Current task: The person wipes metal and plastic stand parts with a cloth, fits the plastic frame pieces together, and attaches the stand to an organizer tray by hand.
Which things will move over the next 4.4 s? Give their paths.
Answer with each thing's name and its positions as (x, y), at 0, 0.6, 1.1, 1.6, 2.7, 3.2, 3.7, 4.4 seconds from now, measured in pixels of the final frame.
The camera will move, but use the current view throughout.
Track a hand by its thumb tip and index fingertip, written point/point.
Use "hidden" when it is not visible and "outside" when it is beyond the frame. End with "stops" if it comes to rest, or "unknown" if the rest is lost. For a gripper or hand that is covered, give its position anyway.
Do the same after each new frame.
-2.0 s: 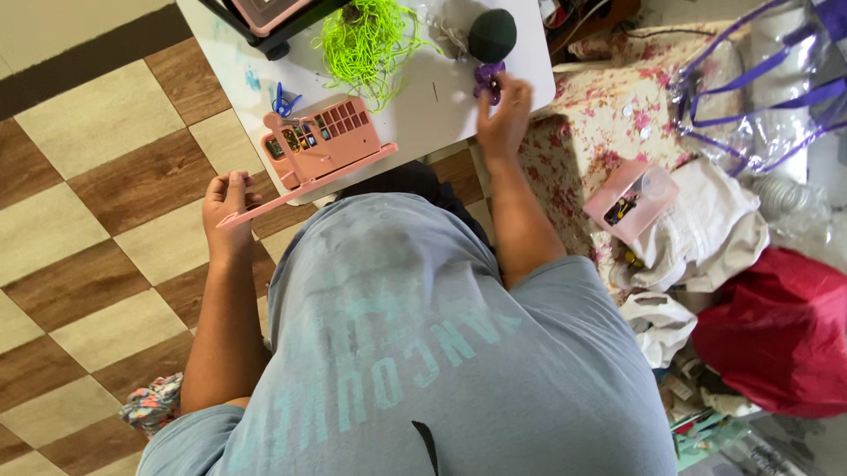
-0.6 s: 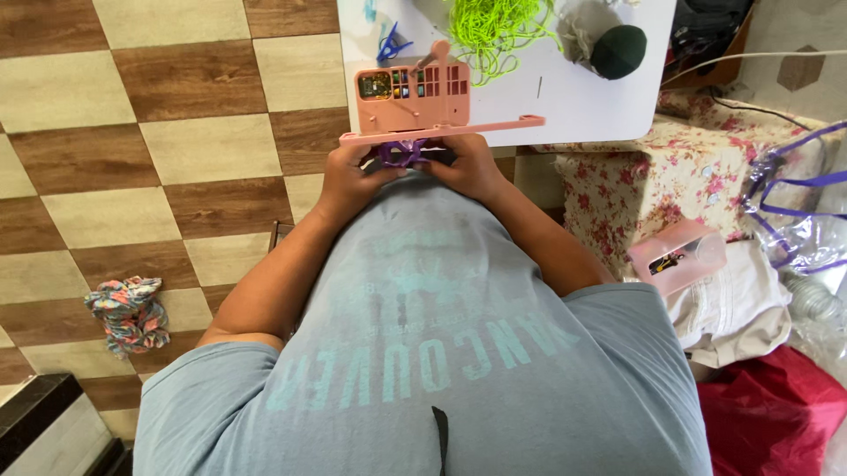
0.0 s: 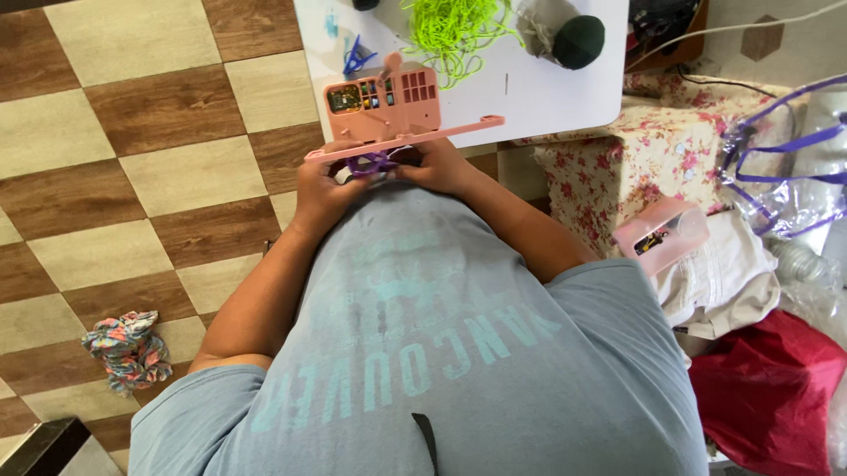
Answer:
purple flower-shaped claw clip: (369, 164) (343, 135) (351, 151) (345, 142) (350, 210) (339, 225) (310, 254) (332, 246)
crumpled white cloth: outside outside outside outside (380, 208) (340, 257) (318, 290) (358, 280)
left hand: (376, 177)/(367, 148) (341, 139)/(332, 126) (346, 144)/(337, 136) (342, 135)/(337, 135) (365, 221)/(350, 195) (334, 236)/(331, 225) (313, 259)/(302, 243) (335, 262)/(329, 275)
right hand: (390, 175)/(384, 149) outside outside (519, 7)/outside (395, 210)/(372, 195) (352, 247)/(350, 233) (329, 274)/(325, 267) (368, 279)/(370, 259)

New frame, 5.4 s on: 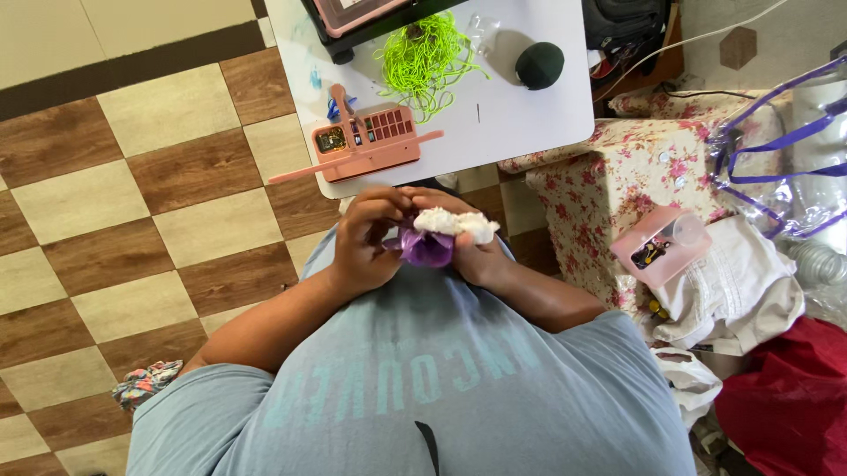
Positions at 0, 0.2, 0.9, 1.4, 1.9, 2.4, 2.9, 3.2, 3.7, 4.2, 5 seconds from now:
purple flower-shaped claw clip: (425, 246) (431, 226) (439, 225) (452, 260) (438, 197) (439, 178) (441, 177) (442, 187) (437, 188) (508, 94) outside
crumpled white cloth: (457, 223) (457, 194) (475, 198) (460, 200) (492, 191) (485, 194) (478, 190) (495, 184) (475, 201) (544, 126) (551, 11)
left hand: (422, 241)/(400, 214) (433, 228)/(413, 201) (442, 225)/(438, 192) (448, 243)/(446, 225) (442, 210)/(425, 174) (442, 193)/(430, 164) (436, 192)/(428, 160) (441, 207)/(418, 170) (435, 202)/(410, 139) (438, 196)/(423, 136) (485, 191)/(481, 161)
right hand: (468, 234)/(423, 204) (470, 215)/(435, 203) (474, 192)/(443, 179) (447, 208)/(444, 210) (478, 198)/(463, 161) (462, 198)/(461, 165) (454, 216)/(459, 159) (485, 218)/(499, 135) (439, 197)/(449, 167) (521, 105)/(531, 97) outside

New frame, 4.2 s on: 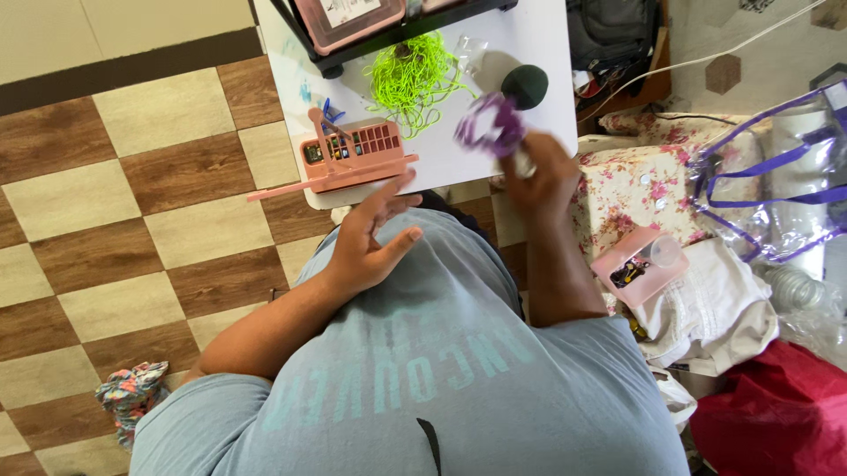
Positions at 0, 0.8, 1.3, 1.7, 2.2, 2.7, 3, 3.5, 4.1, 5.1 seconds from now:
purple flower-shaped claw clip: (491, 126) (508, 13) outside stops
crumpled white cloth: (524, 164) (532, 51) outside (499, 140) (441, 184) (427, 188) (454, 198) (507, 167) (424, 172) (427, 182)
blue plastic clip: (330, 114) (330, 114) (330, 114) (330, 114) (330, 114) (330, 114) (334, 124) (242, 125) (373, 228) (408, 225)
left hand: (420, 234)/(405, 175) (466, 228)/(462, 198) (457, 221)/(454, 193) (445, 215)/(445, 196) (378, 222)/(365, 204) (313, 143)/(304, 138) (334, 140)/(324, 125) (239, 152)/(226, 138) (361, 262)/(357, 235) (392, 240)/(394, 236)
right hand: (502, 143)/(512, 136) outside outside (485, 135)/(495, 131) (429, 191)/(432, 168) (413, 190)/(416, 174) (440, 201)/(446, 184) (496, 173)/(522, 157) (406, 204)/(401, 200) (441, 187)/(435, 179)

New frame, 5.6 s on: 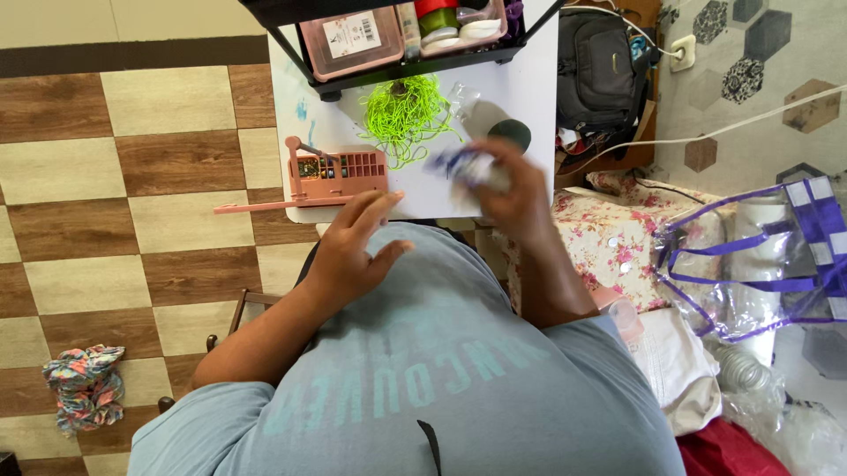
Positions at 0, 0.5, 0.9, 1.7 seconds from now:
left hand: (406, 241)/(399, 204) (411, 276)/(405, 244) (407, 266)/(400, 237) (378, 273)/(371, 254)
right hand: (464, 184)/(473, 148) (512, 1)/outside outside unknown

